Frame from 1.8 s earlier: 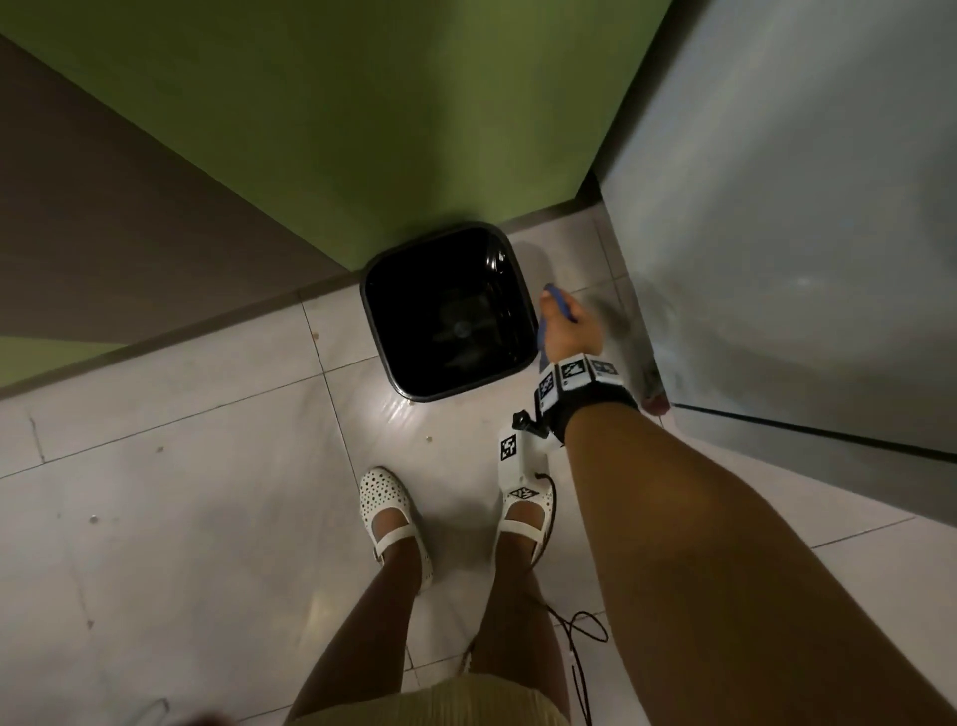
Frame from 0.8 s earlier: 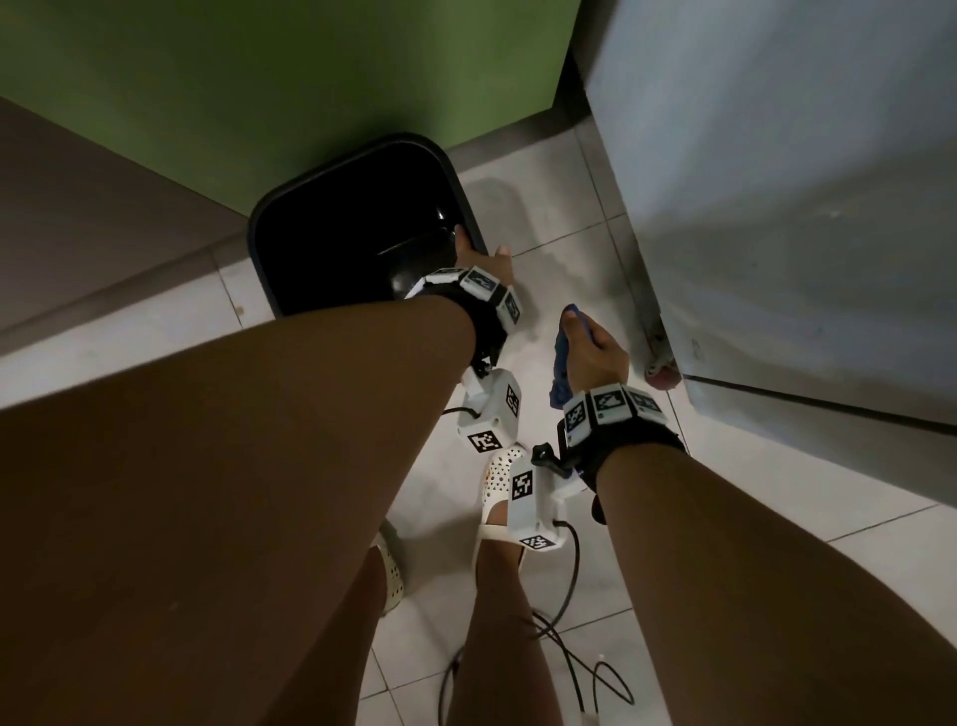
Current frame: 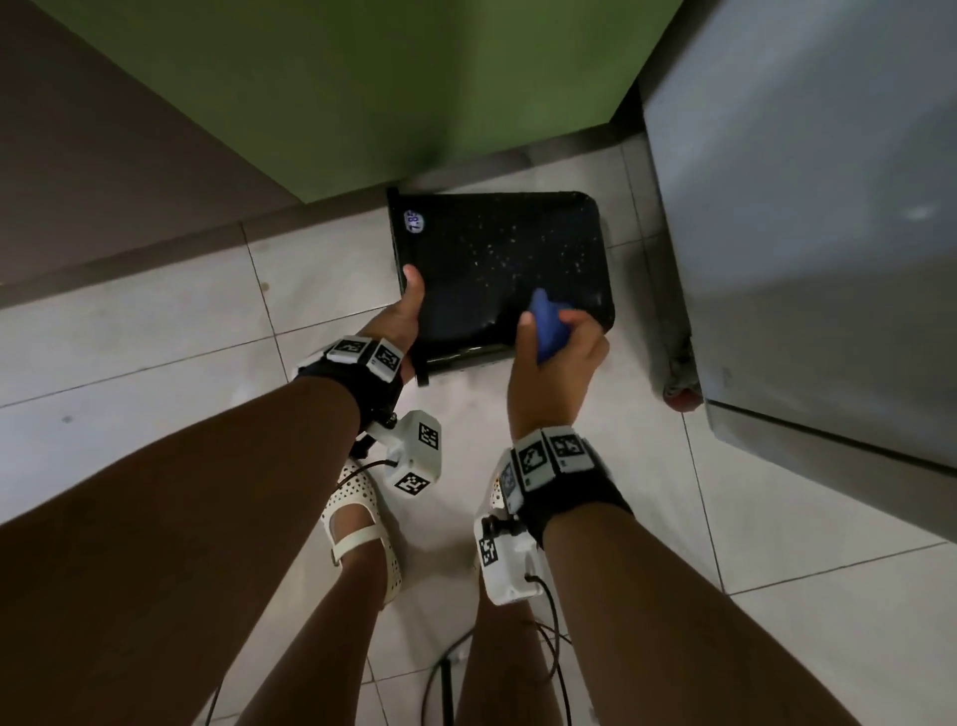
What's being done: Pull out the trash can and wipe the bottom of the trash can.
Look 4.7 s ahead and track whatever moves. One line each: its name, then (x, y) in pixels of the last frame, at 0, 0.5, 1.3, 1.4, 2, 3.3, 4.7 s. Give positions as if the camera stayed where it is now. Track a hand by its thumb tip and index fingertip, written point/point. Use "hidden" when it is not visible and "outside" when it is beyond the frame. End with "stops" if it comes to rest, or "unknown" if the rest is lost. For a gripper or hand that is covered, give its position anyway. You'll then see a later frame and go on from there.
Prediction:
black plastic trash can: (501, 278) (483, 269) (484, 266) (483, 267) (475, 266) stops
blue cleaning cloth: (547, 325) (451, 308) (470, 289) (496, 286) (579, 261) (494, 286) (484, 243)
left hand: (415, 254)/(453, 297) (393, 252)/(437, 283) (385, 244)/(415, 295) (385, 246)/(413, 297) (382, 248)/(409, 292) (381, 250)/(408, 274) (379, 256)/(405, 280)
right hand: (526, 318)/(558, 311) (409, 324)/(437, 302) (433, 315)/(449, 272) (458, 309)/(477, 268) (548, 264)/(584, 235) (459, 302)/(465, 265) (466, 243)/(464, 211)

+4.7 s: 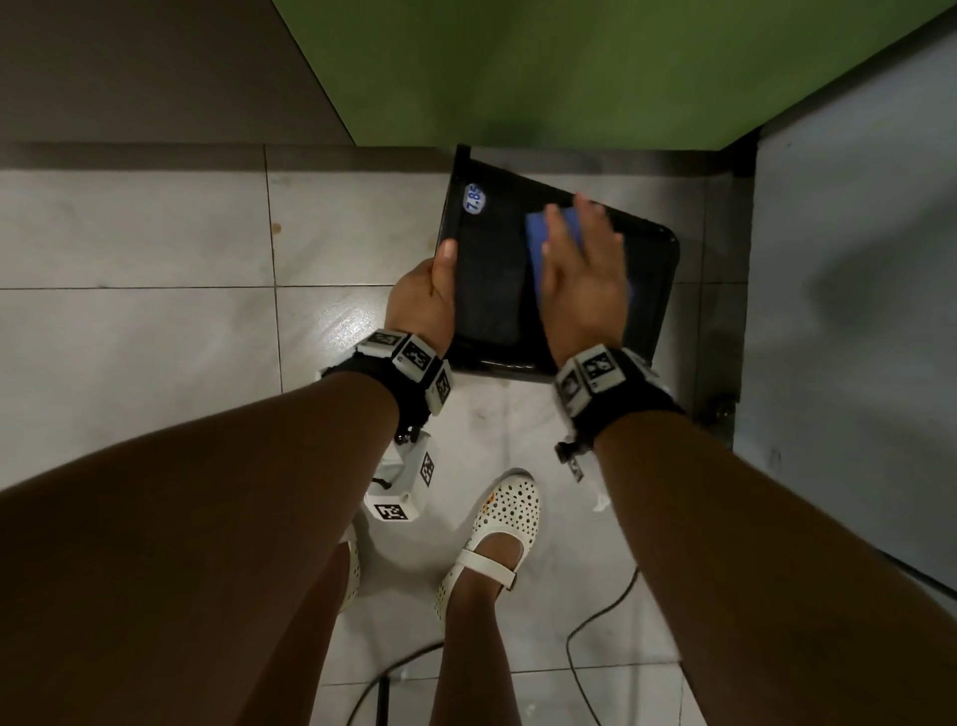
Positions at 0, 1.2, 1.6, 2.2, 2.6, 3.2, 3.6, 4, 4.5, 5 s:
black plastic trash can: (556, 272) (549, 280) (556, 290) (548, 292) (541, 317) (584, 309) (569, 268) (552, 295) stops
blue cleaning cloth: (565, 251) (681, 244) (509, 289) (633, 313) (627, 330) (552, 292) (515, 296) (562, 322) (660, 326) (510, 252)
left hand: (445, 237)/(460, 270) (442, 244)/(459, 272) (443, 255)/(462, 280) (451, 218)/(464, 252) (459, 170)/(435, 179) (492, 198)/(490, 247) (466, 215)/(468, 246) (441, 283)/(462, 343) stops
right hand: (547, 247)/(550, 208) (655, 226)/(682, 214) (466, 315)/(465, 270) (597, 292)/(643, 264) (599, 328)/(628, 306) (492, 285)/(508, 238) (460, 297)/(477, 252) (525, 323)/(542, 278) (628, 307)/(673, 287) (468, 256)/(474, 206)

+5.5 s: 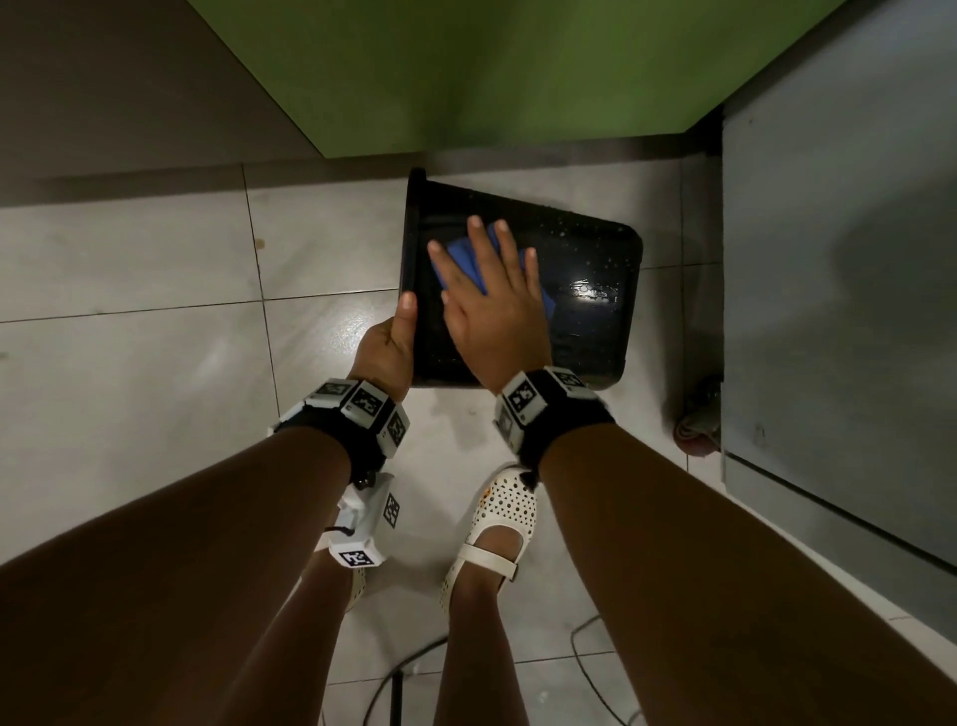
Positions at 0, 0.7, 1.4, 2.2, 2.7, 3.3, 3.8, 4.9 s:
black plastic trash can: (523, 287) (520, 291) (508, 287) (521, 291) (518, 294) (524, 291) (498, 326) (532, 261)
blue cleaning cloth: (490, 269) (609, 289) (555, 200) (478, 298) (643, 287) (479, 231) (482, 251) (485, 274)
left hand: (408, 286)/(435, 334) (414, 188)/(425, 213) (413, 189)/(426, 223) (413, 189)/(430, 214) (411, 193)/(423, 228) (411, 199)/(427, 229) (429, 179)/(455, 227) (425, 194)/(451, 244)
right hand: (450, 295)/(443, 251) (584, 283)/(607, 239) (525, 196)/(533, 161) (411, 337)/(432, 274) (617, 280)/(653, 255) (433, 240)/(433, 198) (459, 263)/(469, 219) (445, 272)/(460, 227)

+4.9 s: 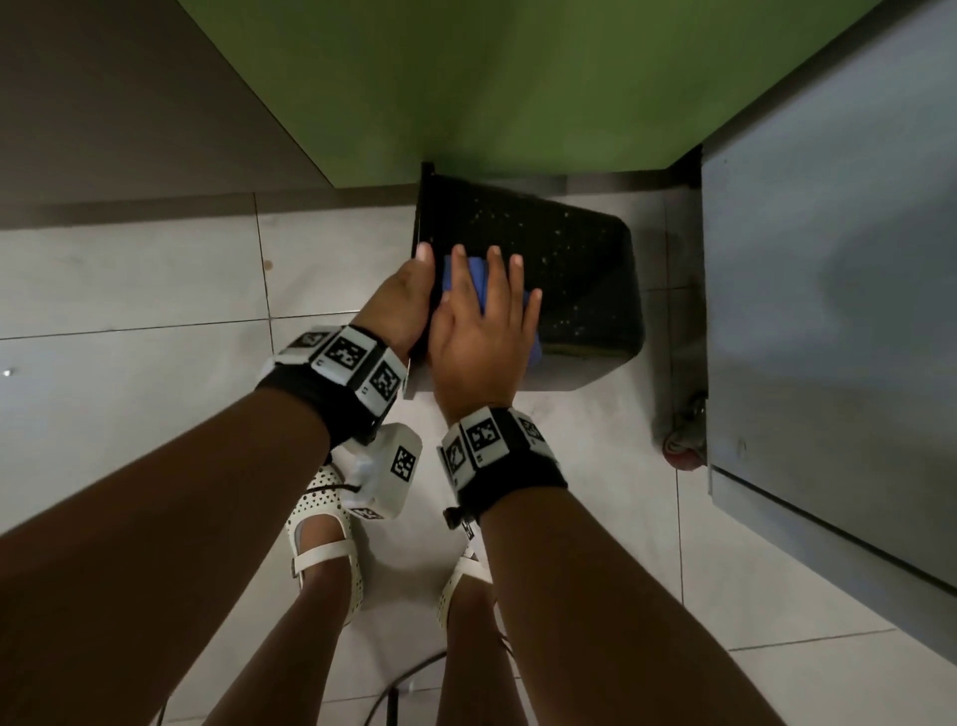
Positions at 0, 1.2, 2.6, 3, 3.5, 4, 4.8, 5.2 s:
black plastic trash can: (528, 284) (506, 296) (502, 295) (505, 296) (500, 296) (504, 298) (500, 305) (513, 301)
blue cleaning cloth: (484, 296) (458, 332) (583, 288) (453, 287) (606, 243) (452, 303) (573, 307) (541, 304)
left hand: (431, 224)/(452, 268) (391, 259)/(425, 271) (395, 262)/(412, 283) stops
right hand: (447, 294)/(461, 253) (428, 334)/(444, 305) (555, 283)/(588, 250) (432, 314)/(429, 272) (585, 237)/(619, 221) (428, 325)/(436, 281) (541, 306)/(574, 283) unknown

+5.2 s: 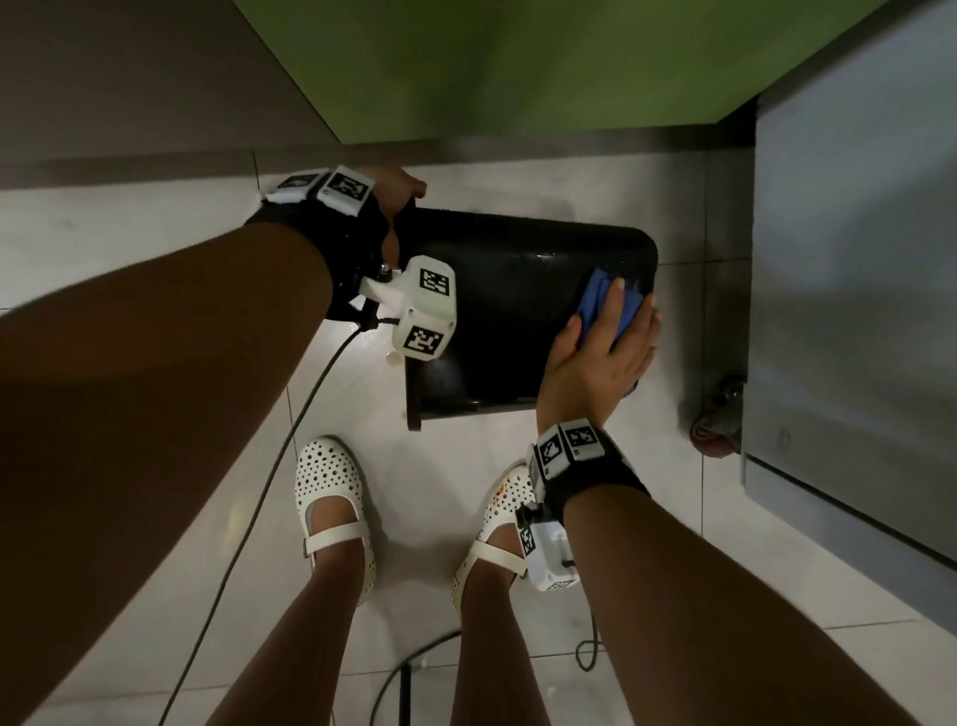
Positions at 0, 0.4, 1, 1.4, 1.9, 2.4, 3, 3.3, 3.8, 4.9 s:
black plastic trash can: (545, 275) (563, 270) (544, 247) (543, 272) (545, 268) (544, 266) (540, 265) (553, 286) (564, 289) (553, 264)
blue cleaning cloth: (579, 279) (536, 274) (488, 291) (492, 322) (602, 306) (598, 293) (604, 186) (682, 258) (517, 268) (677, 265)

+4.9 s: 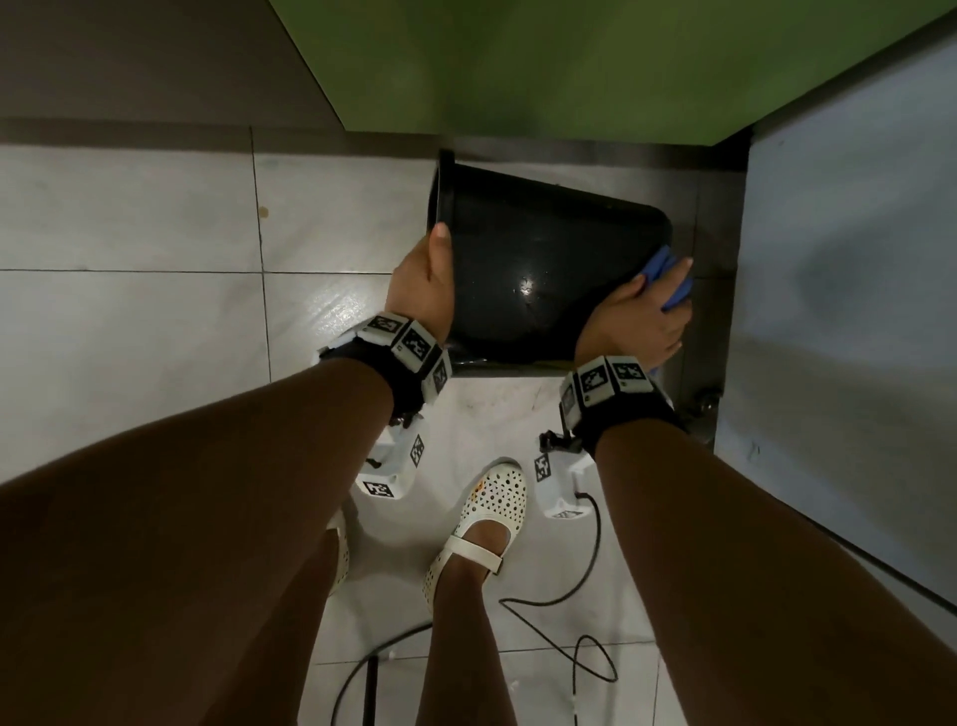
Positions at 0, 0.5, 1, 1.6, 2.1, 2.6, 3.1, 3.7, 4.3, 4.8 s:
black plastic trash can: (549, 269) (534, 314) (533, 310) (527, 254) (521, 270) (527, 259) (528, 260) (513, 284) (518, 295) (517, 296)
blue cleaning cloth: (667, 280) (654, 313) (612, 330) (475, 295) (557, 302) (646, 287) (502, 261) (608, 262) (488, 224) (645, 243)
left hand: (439, 220)/(456, 242) (429, 146)/(404, 163) (433, 221)/(455, 240) (418, 219)/(434, 251) (422, 256)/(444, 296) (424, 245)/(446, 282) (426, 249)/(450, 284) (396, 179)/(420, 206) (397, 191)/(418, 230) (396, 190)/(418, 224)
right hand: (643, 274)/(692, 261) (632, 305)/(672, 289) (603, 330)/(648, 306) (410, 317)/(449, 255) (529, 306)/(550, 271) (621, 284)/(671, 266) (475, 273)/(485, 226) (586, 255)/(622, 226) (455, 226)/(470, 189) (649, 248)/(653, 249)

